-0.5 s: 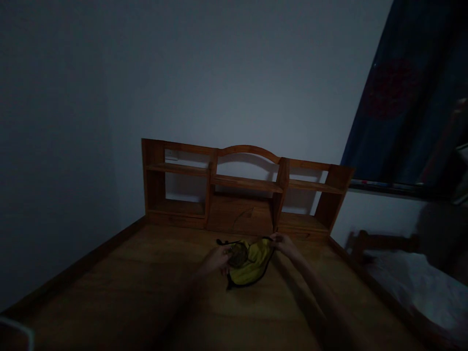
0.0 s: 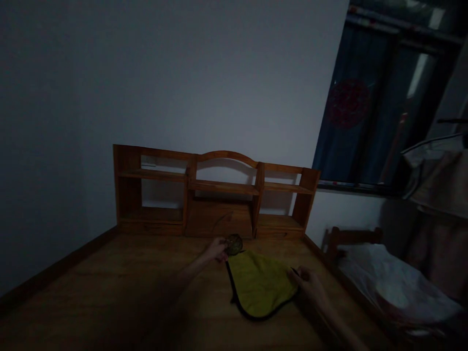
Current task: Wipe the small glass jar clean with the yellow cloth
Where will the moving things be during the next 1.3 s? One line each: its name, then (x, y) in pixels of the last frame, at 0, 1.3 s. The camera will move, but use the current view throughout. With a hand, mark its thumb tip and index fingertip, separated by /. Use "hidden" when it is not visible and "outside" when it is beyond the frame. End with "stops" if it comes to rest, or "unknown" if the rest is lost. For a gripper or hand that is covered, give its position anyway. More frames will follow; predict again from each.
yellow cloth with dark trim: (260, 284) (286, 293)
right hand: (290, 270)/(298, 282) (307, 266)/(298, 263)

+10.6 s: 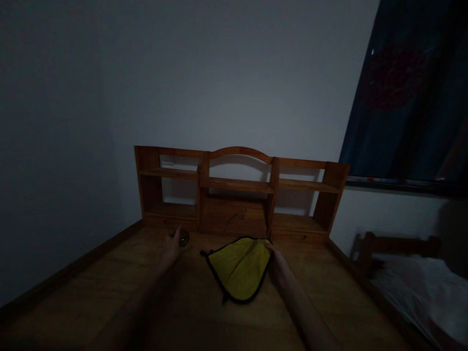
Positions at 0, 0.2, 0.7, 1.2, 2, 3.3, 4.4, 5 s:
small glass jar: (183, 238) (182, 238) (237, 242) (239, 250) (234, 247) (234, 253) (233, 245) (235, 247)
yellow cloth with dark trim: (240, 267) (244, 267) (253, 269) (251, 276) (244, 278) (234, 290) (239, 286) (248, 281)
right hand: (265, 244)/(260, 241) (269, 242)/(263, 240) (272, 241)/(268, 240) (258, 248)/(255, 243) (257, 247)/(255, 242) (244, 275)/(233, 251) (244, 268)/(233, 252) (258, 256)/(251, 249)

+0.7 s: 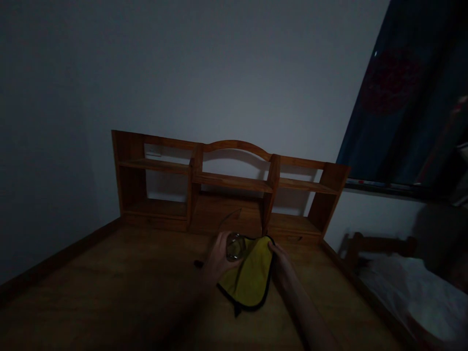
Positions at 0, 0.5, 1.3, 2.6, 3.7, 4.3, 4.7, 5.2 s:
small glass jar: (235, 247) (237, 257) (233, 253) (232, 260) (230, 251) (233, 253) (232, 254) (232, 257)
yellow cloth with dark trim: (249, 274) (248, 283) (241, 286) (231, 301) (235, 296) (246, 290) (244, 296) (243, 297)
left hand: (238, 257)/(233, 232) (240, 266)/(238, 242) (237, 261)/(233, 238) (237, 267)/(240, 244) (235, 260)/(236, 241) (236, 263)/(236, 240) stops
right hand: (270, 244)/(265, 242) (256, 252)/(252, 246) (256, 251)/(253, 245) (241, 283)/(230, 256) (241, 274)/(229, 257) (256, 261)/(250, 253) (249, 266)/(240, 255) (242, 269)/(235, 253)

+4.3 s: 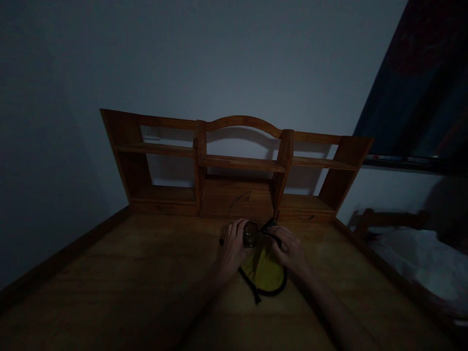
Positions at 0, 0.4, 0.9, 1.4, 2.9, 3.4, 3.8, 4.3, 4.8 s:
small glass jar: (250, 235) (249, 236) (250, 238) (250, 238) (250, 237) (255, 251) (256, 251) (253, 239) (255, 244)
yellow cloth with dark trim: (265, 268) (263, 274) (262, 275) (260, 272) (257, 275) (256, 282) (259, 281) (265, 275) (266, 278)
left hand: (250, 244)/(250, 222) (249, 245)/(250, 223) (250, 246)/(252, 223) (255, 248)/(253, 224) (254, 245)/(250, 222) (255, 256)/(261, 230) (253, 253)/(261, 230) (262, 251)/(252, 224) (258, 254)/(258, 227)
right hand: (272, 242)/(265, 234) (266, 246)/(256, 236) (259, 250)/(250, 235) (267, 237)/(258, 240) (265, 240)/(265, 236) (263, 241)/(261, 235) (267, 242)/(260, 237) (277, 236)/(269, 231) (262, 240)/(264, 235)

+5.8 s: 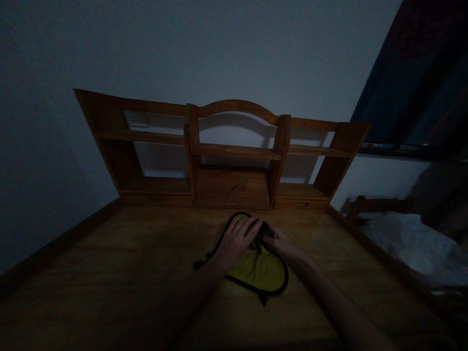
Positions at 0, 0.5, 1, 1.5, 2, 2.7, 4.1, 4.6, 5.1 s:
small glass jar: (254, 239) (251, 229) (253, 230) (256, 236) (254, 231) (259, 236) (250, 229) (257, 238) (256, 236)
left hand: (259, 247)/(262, 221) (256, 240)/(252, 212) (252, 239)/(258, 215) (258, 245)/(262, 219) (259, 242)/(253, 216) (251, 237)/(264, 224) (258, 241)/(248, 216) (261, 248)/(259, 221) (259, 248)/(259, 219)
right hand: (261, 238)/(253, 228) (264, 221)/(263, 230) (260, 229)/(257, 219) (259, 231)/(257, 222) (265, 227)/(260, 222) (258, 233)/(256, 220) (261, 230)/(258, 232) (260, 232)/(256, 228) (260, 232)/(257, 226)

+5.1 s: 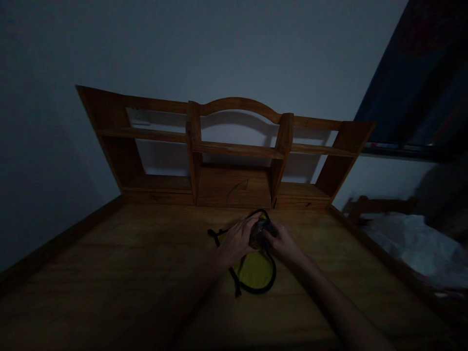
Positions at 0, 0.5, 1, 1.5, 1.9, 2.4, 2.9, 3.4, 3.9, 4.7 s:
yellow cloth with dark trim: (254, 265) (255, 260) (257, 259) (259, 256) (258, 255) (258, 258) (257, 258) (259, 254) (256, 254) (252, 261)
left hand: (260, 247)/(260, 218) (260, 247)/(261, 215) (263, 254)/(263, 221) (265, 248)/(265, 218) (250, 242)/(274, 230) (264, 244)/(266, 236) (262, 243)/(268, 228) (266, 241)/(262, 213) (260, 238)/(269, 224) (259, 238)/(262, 235)
right hand: (261, 231)/(258, 225) (266, 227)/(263, 226) (268, 231)/(262, 223) (271, 227)/(266, 215) (271, 225)/(266, 218) (268, 228)/(263, 225) (269, 227)/(263, 224) (271, 224)/(268, 223) (267, 229)/(266, 225) (268, 230)/(264, 230)

